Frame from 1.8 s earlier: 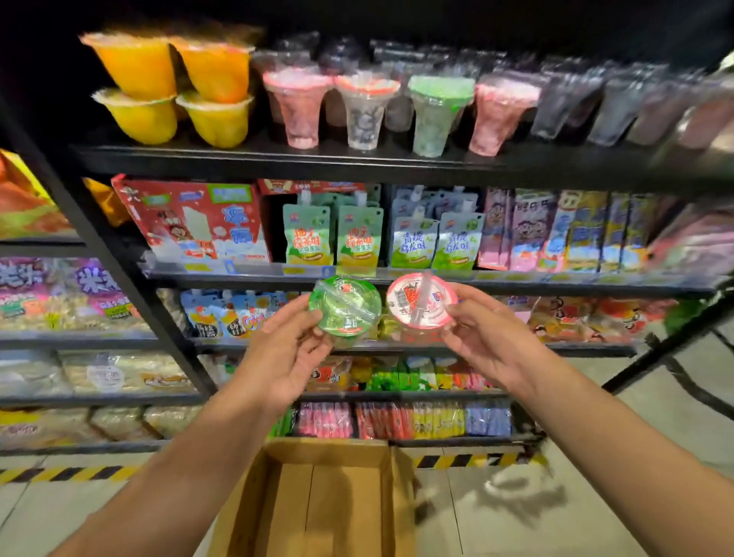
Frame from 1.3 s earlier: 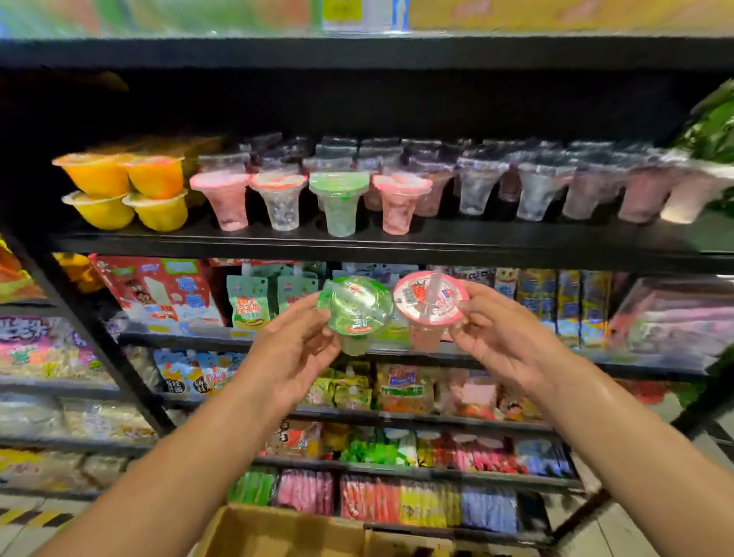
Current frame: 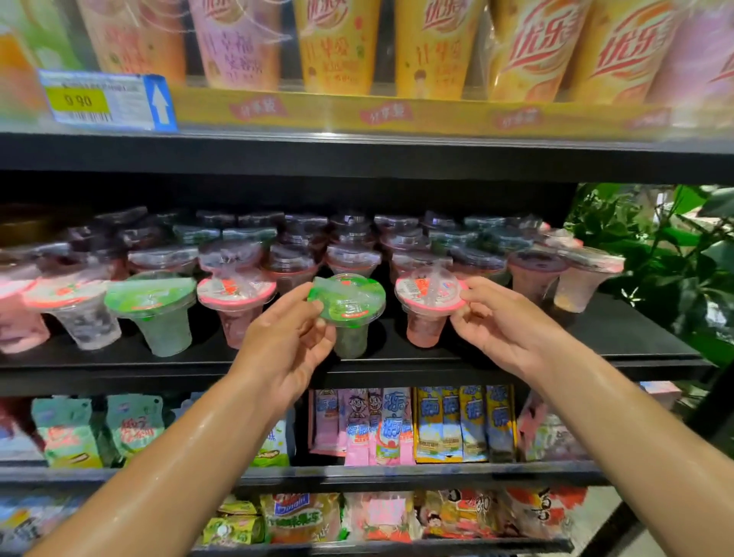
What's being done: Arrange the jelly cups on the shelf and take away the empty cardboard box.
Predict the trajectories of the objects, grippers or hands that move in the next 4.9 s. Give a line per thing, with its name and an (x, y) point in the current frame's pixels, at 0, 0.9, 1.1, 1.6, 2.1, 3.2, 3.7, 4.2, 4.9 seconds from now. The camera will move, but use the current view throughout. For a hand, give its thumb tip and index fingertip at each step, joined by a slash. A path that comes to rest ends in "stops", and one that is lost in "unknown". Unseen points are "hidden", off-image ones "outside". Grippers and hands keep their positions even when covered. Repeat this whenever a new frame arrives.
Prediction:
green-lidded jelly cup: (347, 312) (326, 307) (321, 306) (318, 305) (321, 310) stops
pink strawberry jelly cup: (428, 307) (394, 307) (390, 305) (385, 303) (391, 310) stops
left hand: (324, 307)/(324, 285) (312, 298)/(298, 289) (309, 298)/(297, 291) (306, 300)/(298, 294) (316, 319)/(307, 309) (47, 435)/(14, 356) outside outside outside
right hand: (454, 294)/(447, 284) (417, 292)/(413, 291) (413, 291)/(409, 291) (407, 287)/(397, 291) (426, 293)/(422, 294) (105, 434)/(114, 344) outside outside outside

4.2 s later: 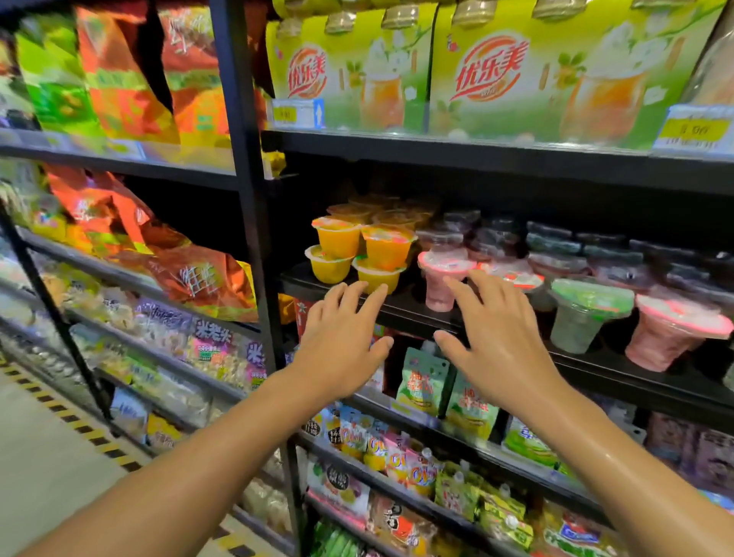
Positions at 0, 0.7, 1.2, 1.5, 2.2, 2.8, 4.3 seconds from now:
left hand: (392, 331)/(382, 277) (312, 269)/(299, 231) (326, 270)/(302, 217) (329, 266)/(304, 220) (323, 277)/(298, 229) (365, 297)/(349, 248) (367, 301)/(347, 251)
right hand: (435, 329)/(447, 273) (323, 240)/(346, 198) (320, 236)/(342, 214) (321, 235)/(339, 219) (316, 233)/(342, 192) (370, 247)/(403, 222) (369, 248)/(390, 223)

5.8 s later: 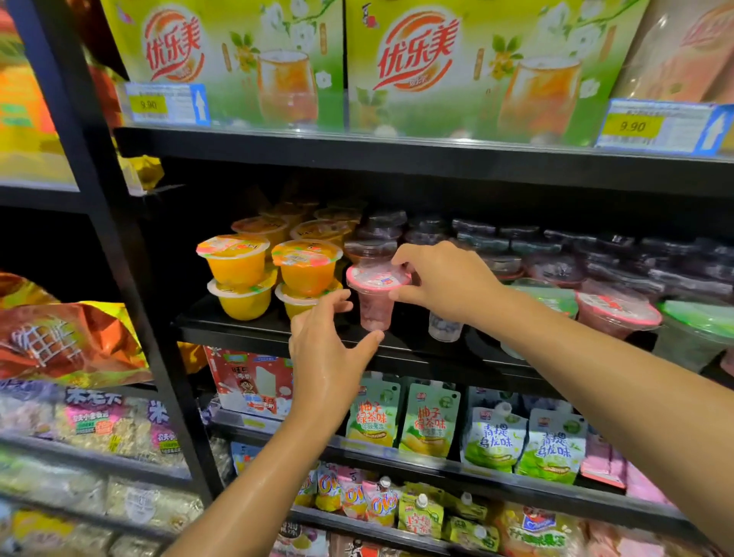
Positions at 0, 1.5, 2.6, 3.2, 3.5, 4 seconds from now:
clear jelly cup with red rim: (445, 326) (431, 300) stops
green-lidded jelly cup: (544, 303) (544, 303) (529, 319) (501, 312) stops
left hand: (379, 329)/(348, 288) (422, 352)/(400, 305) (440, 421)/(441, 358) (429, 416)/(444, 359) (430, 417)/(442, 357) (544, 448)/(554, 380)
right hand: (385, 290)/(393, 260) (436, 306)/(447, 269) (542, 317)/(536, 282) (510, 313)/(511, 280) (557, 312)/(557, 271) (629, 322)/(629, 271)

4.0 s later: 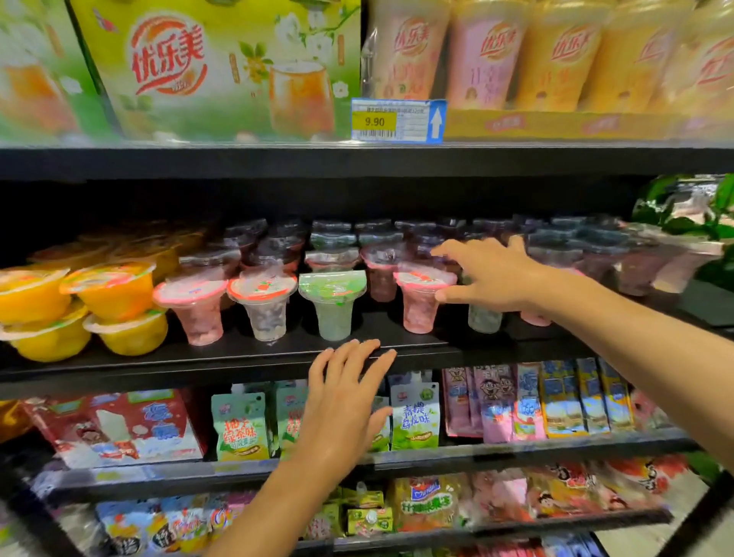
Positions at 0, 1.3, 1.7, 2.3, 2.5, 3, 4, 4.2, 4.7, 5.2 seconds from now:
green-lidded jelly cup: (485, 317) (485, 317) (485, 317) (496, 294) (496, 295) (486, 296) (466, 299) stops
pink strawberry jelly cup: (537, 315) (537, 315) (537, 315) (537, 315) (537, 315) (537, 315) (556, 291) (555, 291) (535, 294) (527, 293)
pink strawberry jelly cup: (422, 296) (401, 295) stops
left hand: (389, 419)/(387, 354) (393, 416)/(398, 352) (385, 415)/(398, 351) (380, 403)/(392, 347) (375, 394)/(389, 345) (376, 392)/(389, 345) (474, 405)/(494, 350) (481, 405)/(498, 349) (478, 401)/(497, 347) (474, 403)/(499, 347)
right hand: (432, 290)/(434, 246) (404, 298)/(402, 260) (418, 285)/(403, 260) (500, 290)/(488, 257) (507, 292)/(499, 261) (496, 292)/(496, 267) (539, 284)/(533, 239) (557, 292)/(549, 257) (538, 291)/(540, 271) (534, 295)/(537, 268)

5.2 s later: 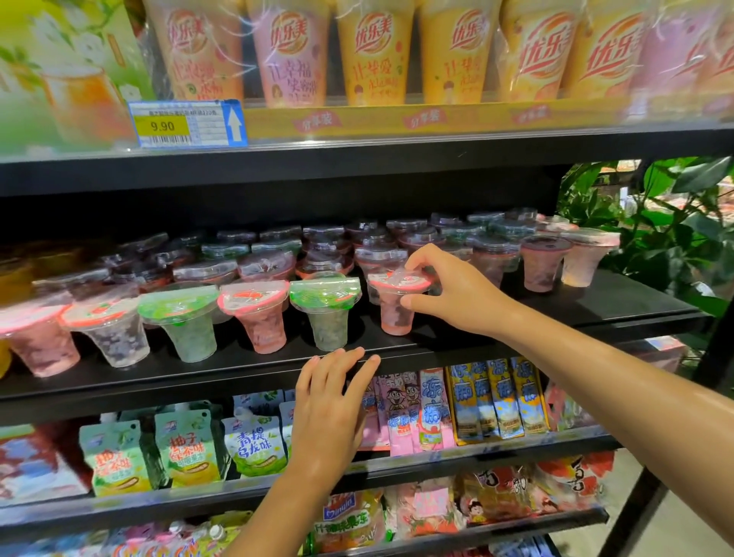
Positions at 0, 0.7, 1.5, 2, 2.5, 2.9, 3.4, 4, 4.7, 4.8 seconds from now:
left hand: (354, 418)/(372, 358) (354, 395)/(358, 343) outside outside outside outside outside outside outside outside
right hand: (401, 301)/(406, 272) (387, 299)/(387, 248) outside/(29, 539) outside outside outside outside outside outside outside

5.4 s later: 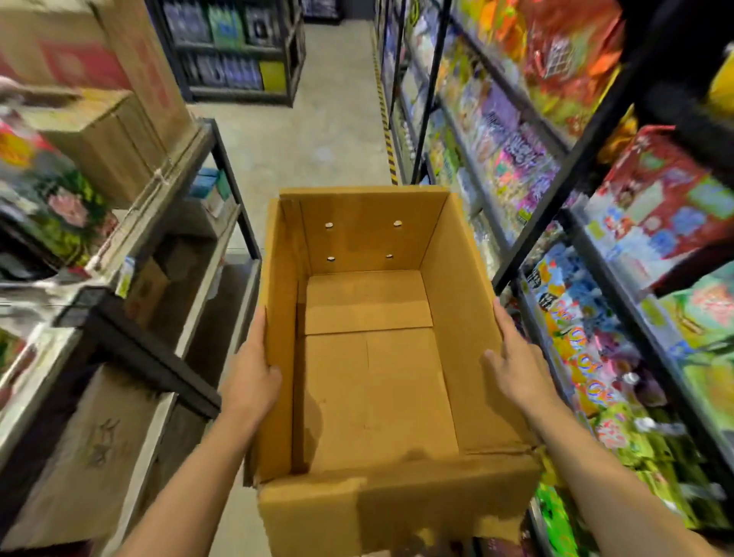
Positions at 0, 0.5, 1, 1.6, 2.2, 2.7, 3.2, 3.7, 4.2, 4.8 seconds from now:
open cardboard box: (381, 362) (392, 235) (361, 123) (329, 34) outside outside outside outside outside outside
left hand: (280, 355)/(256, 294) (289, 254)/(268, 194) (283, 172)/(266, 123) (285, 86)/(275, 49) (298, 36)/(291, 10) (300, 8)/outside outside outside outside outside
right hand: (483, 353)/(496, 296) (472, 254)/(485, 204) (428, 167)/(435, 127) (393, 95)/(401, 63) (383, 44)/(387, 17) (372, 19)/outside (373, 4)/outside outside outside outside

